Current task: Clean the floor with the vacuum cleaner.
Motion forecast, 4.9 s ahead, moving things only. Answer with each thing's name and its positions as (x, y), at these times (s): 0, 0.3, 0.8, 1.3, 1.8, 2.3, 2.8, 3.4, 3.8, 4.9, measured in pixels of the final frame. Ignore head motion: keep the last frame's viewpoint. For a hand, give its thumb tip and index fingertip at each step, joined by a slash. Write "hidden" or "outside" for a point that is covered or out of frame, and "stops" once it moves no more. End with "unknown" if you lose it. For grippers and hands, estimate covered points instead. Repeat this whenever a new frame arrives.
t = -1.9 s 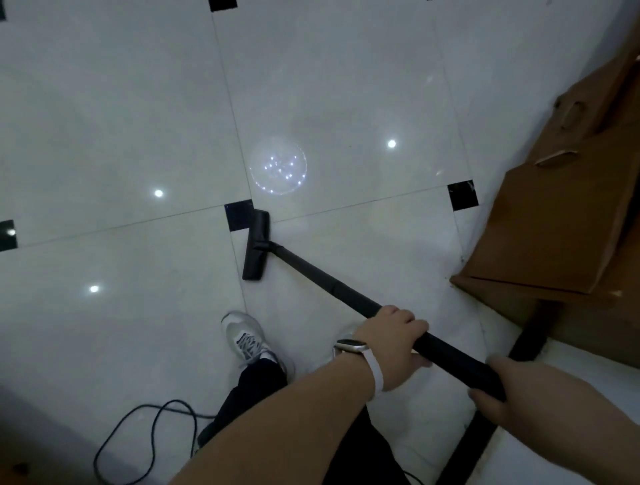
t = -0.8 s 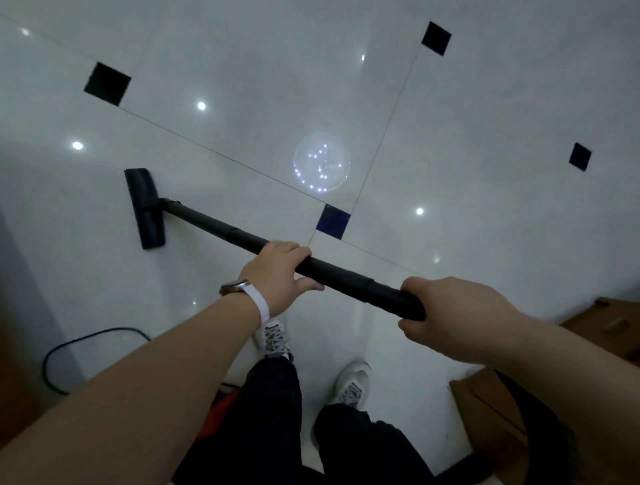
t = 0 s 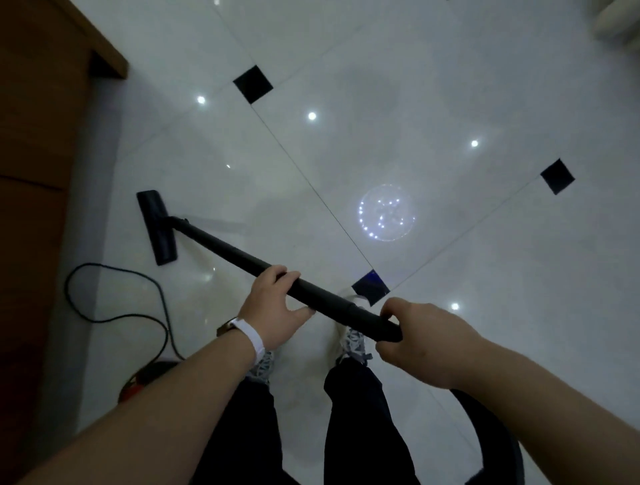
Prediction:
black vacuum cleaner wand with floor nozzle: (266, 271) (250, 278) (194, 281) (145, 354) (159, 418) (177, 398) (213, 379) (228, 330) (213, 346) (306, 339)
left hand: (312, 306)/(299, 274) (305, 293)/(271, 284) (255, 293)/(226, 291) (202, 333)/(187, 336) (207, 389)/(198, 391) (232, 368)/(209, 374) (269, 350)/(244, 360) (274, 311)/(251, 315) (266, 327)/(245, 332) (356, 378)/(321, 350)
right hand: (377, 339)/(380, 318) (338, 345)/(344, 335) (280, 354)/(278, 338) (252, 390)/(239, 379) (257, 434)/(243, 422) (289, 426)/(250, 420) (335, 403)/(310, 402) (342, 371)/(317, 368) (330, 384)/(311, 377) (366, 457)/(379, 459)

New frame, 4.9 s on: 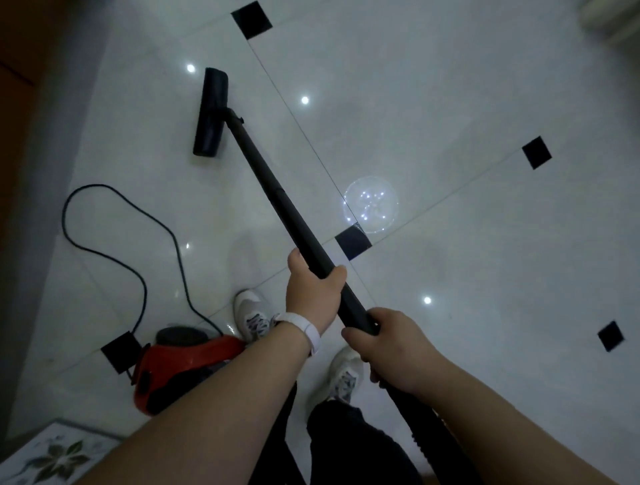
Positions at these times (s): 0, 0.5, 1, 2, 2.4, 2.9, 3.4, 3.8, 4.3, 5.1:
black vacuum cleaner wand with floor nozzle: (292, 220) (359, 314) (376, 338) (245, 246) (215, 217) (244, 163) (317, 104) (380, 86) (445, 98) outside
left hand: (341, 265)/(305, 244) (398, 349)/(358, 321) (411, 372)/(376, 347) (296, 278)/(264, 257) (265, 247)/(236, 230) (290, 204)/(268, 186) (354, 150)/(332, 136) (410, 135)/(385, 118) (462, 155)/(443, 133) (418, 43)/(396, 33)
right hand: (346, 330)/(358, 339) (422, 433)/(427, 440) (435, 454)/(440, 458) (295, 342)/(306, 346) (261, 306)/(276, 314) (282, 251)/(292, 262) (341, 188)/(348, 199) (398, 165)/(399, 185) (449, 175)/(446, 194) (400, 47)/(401, 60)

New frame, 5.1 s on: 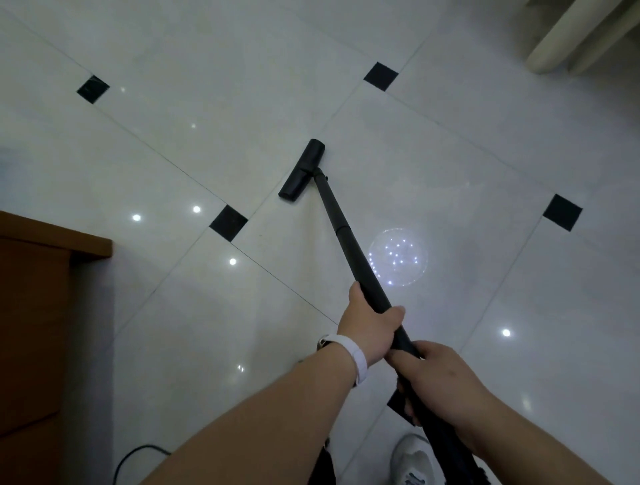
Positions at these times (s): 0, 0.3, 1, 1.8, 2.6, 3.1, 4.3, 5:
black vacuum cleaner wand with floor nozzle: (355, 256) (301, 233) (307, 215) (527, 285) outside outside outside outside
left hand: (401, 304)/(370, 279) (349, 278)/(323, 257) (350, 259)/(322, 241) (556, 355)/(529, 325) outside outside outside outside
right hand: (387, 352)/(395, 374) (333, 323)/(340, 339) (332, 297)/(339, 316) (544, 404)/(549, 424) outside outside outside outside

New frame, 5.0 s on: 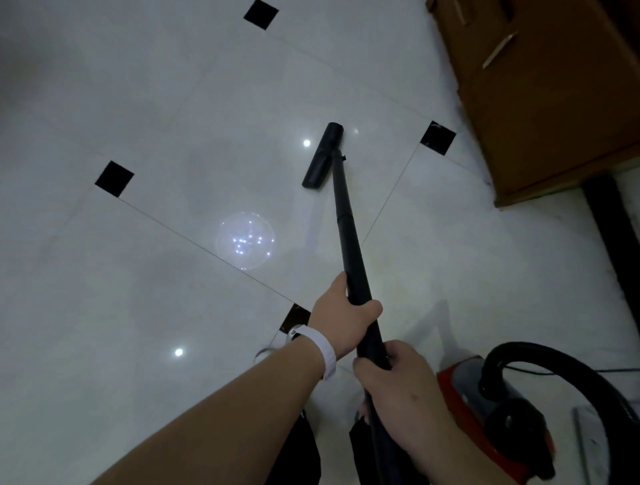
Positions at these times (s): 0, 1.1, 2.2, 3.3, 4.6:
black vacuum cleaner wand with floor nozzle: (351, 250) (332, 209) (154, 128) (344, 282) (258, 240)
left hand: (379, 297)/(367, 277) (363, 252)/(353, 240) (196, 170)/(189, 159) (377, 327)/(367, 316) (297, 290)/(288, 274)
right hand: (359, 364)/(364, 366) (354, 309)/(356, 316) (175, 208)/(183, 219) (364, 400)/(368, 413) (275, 351)/(278, 363)

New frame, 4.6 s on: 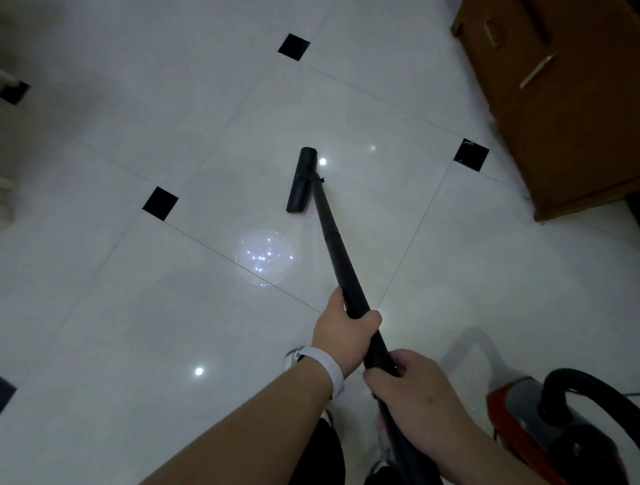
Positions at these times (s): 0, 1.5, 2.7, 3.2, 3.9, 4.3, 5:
black vacuum cleaner wand with floor nozzle: (342, 263) (246, 99) (353, 43) (293, 6) outside outside (465, 39)
left hand: (379, 312)/(371, 295) (284, 129)/(270, 131) (376, 79)/(366, 68) (321, 45)/(311, 44) (270, 9)/(259, 12) (324, 24)/(312, 25) (480, 84)/(458, 75)
right hand: (370, 373)/(377, 386) (280, 153)/(286, 160) (367, 97)/(369, 110) (310, 56)/(309, 64) (254, 16)/(251, 24) (307, 32)/(306, 50) (466, 99)/(475, 104)

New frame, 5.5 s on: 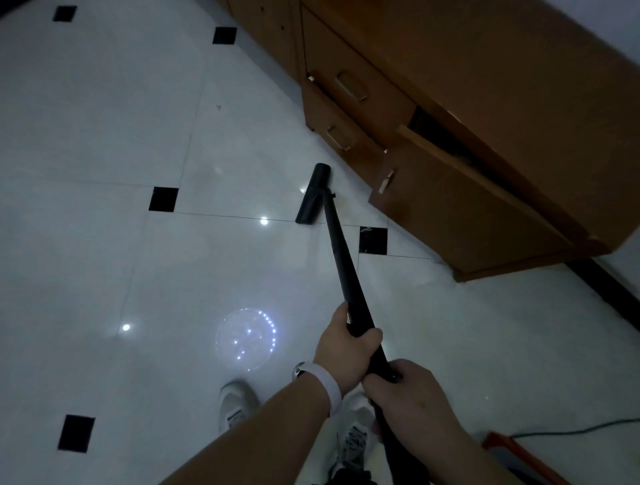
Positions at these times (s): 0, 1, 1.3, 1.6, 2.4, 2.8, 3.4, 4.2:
black vacuum cleaner wand with floor nozzle: (348, 276) (155, 167) (127, 145) (128, 124) (188, 62) (212, 60) (239, 83) (280, 97)
left hand: (380, 329)/(367, 302) (193, 199)/(187, 191) (165, 172)/(157, 168) (164, 145)/(155, 146) (220, 80)/(207, 85) (244, 83)/(227, 88) (271, 112)/(254, 112) (309, 127)/(292, 125)
right hand: (366, 380)/(384, 397) (170, 231)/(170, 241) (140, 201)/(139, 215) (144, 171)/(140, 182) (209, 95)/(208, 107) (233, 97)/(236, 112) (257, 128)/(257, 141) (295, 148)/(299, 164)

